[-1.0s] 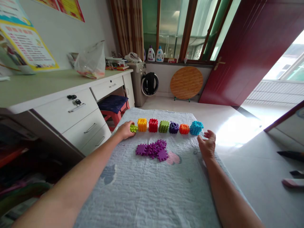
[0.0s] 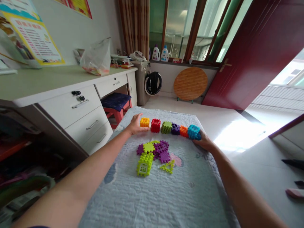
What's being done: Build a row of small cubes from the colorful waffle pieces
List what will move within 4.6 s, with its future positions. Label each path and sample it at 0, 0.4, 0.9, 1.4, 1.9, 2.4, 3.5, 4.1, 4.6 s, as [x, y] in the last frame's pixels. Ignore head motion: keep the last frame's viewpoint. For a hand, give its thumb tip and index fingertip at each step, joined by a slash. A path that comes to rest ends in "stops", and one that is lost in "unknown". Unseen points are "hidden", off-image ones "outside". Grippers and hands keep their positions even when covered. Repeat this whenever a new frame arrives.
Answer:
yellow waffle cube: [145, 123] [148, 129] [152, 142] [150, 146] [150, 146] hidden hidden hidden hidden
red waffle cube: [156, 125] [156, 125] [158, 134] [162, 134] [161, 146] hidden hidden hidden hidden
olive green waffle cube: [166, 127] [166, 127] [166, 127] [166, 127] [157, 130] [155, 145] hidden hidden hidden
dark purple waffle cube: [176, 129] [176, 129] [176, 129] [172, 132] [167, 134] [178, 150] hidden hidden hidden
orange waffle cube: [184, 131] [184, 131] [184, 131] [184, 131] [184, 131] [184, 131] [184, 131] [181, 136] [170, 137]
blue waffle cube: [194, 132] [182, 148] [166, 160] [165, 164] [165, 164] [165, 164] hidden hidden hidden
pile of colorful waffle pieces: hidden hidden hidden hidden hidden [164, 156] [164, 156] [166, 162] [166, 162]
left hand: [148, 130]/[144, 116] [151, 137]/[152, 125] [158, 147]/[155, 127] [160, 139]/[157, 122] [162, 139]/[163, 122] [141, 178]/[143, 142] [147, 145]/[142, 133] [161, 138]/[160, 127] [162, 137]/[163, 131]
right hand: [193, 140]/[195, 131] [189, 152]/[182, 141] [169, 145]/[165, 135] [162, 127]/[164, 126] [161, 140]/[160, 128] [176, 142]/[174, 134] [179, 153]/[173, 144] [177, 139]/[181, 131] [165, 139]/[168, 127]

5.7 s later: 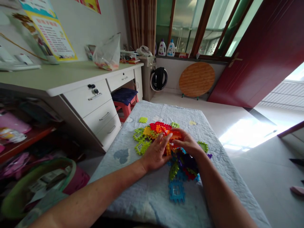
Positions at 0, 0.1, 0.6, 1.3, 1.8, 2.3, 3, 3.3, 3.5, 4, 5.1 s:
pile of colorful waffle pieces: [170, 149] [170, 148] [171, 149] [172, 151] [171, 156] [171, 156] [167, 151] [165, 152] [165, 152] [167, 155] [165, 155]
left hand: [173, 157]/[172, 134] [172, 146]/[172, 128] [164, 130]/[163, 118] [166, 140]/[172, 131] [158, 167]/[165, 154] [168, 184]/[171, 151] [165, 150]/[165, 138] [158, 138]/[153, 125] [155, 147]/[154, 126] [165, 145]/[166, 131] [150, 171]/[150, 141]
right hand: [173, 140]/[171, 130] [177, 134]/[177, 126] [186, 136]/[187, 130] [179, 139]/[177, 132] [193, 150]/[193, 134] [187, 188]/[185, 155] [174, 142]/[176, 132] [173, 135]/[174, 122] [180, 139]/[179, 126] [174, 153]/[174, 136] [163, 144]/[157, 128]

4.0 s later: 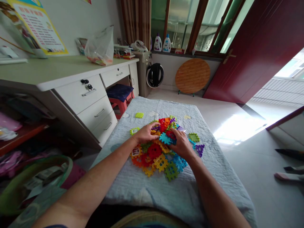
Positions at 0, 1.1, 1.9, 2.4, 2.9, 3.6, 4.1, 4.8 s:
flat lime waffle piece: [139, 115] [139, 115] [139, 115] [143, 115] [150, 119] hidden hidden hidden
left hand: [160, 138]/[161, 125] [146, 162]/[145, 135] [143, 121]/[142, 117] [149, 121]/[145, 114] [147, 123]/[148, 120] [159, 149]/[160, 131] [185, 187]/[187, 178] [160, 181]/[169, 162]
right hand: [169, 145]/[169, 129] [159, 137]/[152, 122] [166, 120]/[168, 116] [167, 132]/[164, 131] [189, 138]/[187, 136] [176, 130]/[176, 126] [170, 124]/[168, 122] [192, 128]/[192, 128]

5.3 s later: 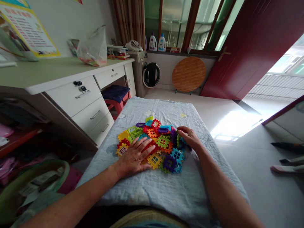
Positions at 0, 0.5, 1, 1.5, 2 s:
left hand: [151, 167]/[155, 147] [150, 160]/[153, 144] [149, 160]/[148, 140] [162, 153]/[166, 136] [153, 134]/[147, 119]
right hand: [179, 131]/[177, 130] [185, 128]/[181, 126] [171, 142]/[170, 129] [173, 135]/[170, 132] [166, 137]/[159, 134]

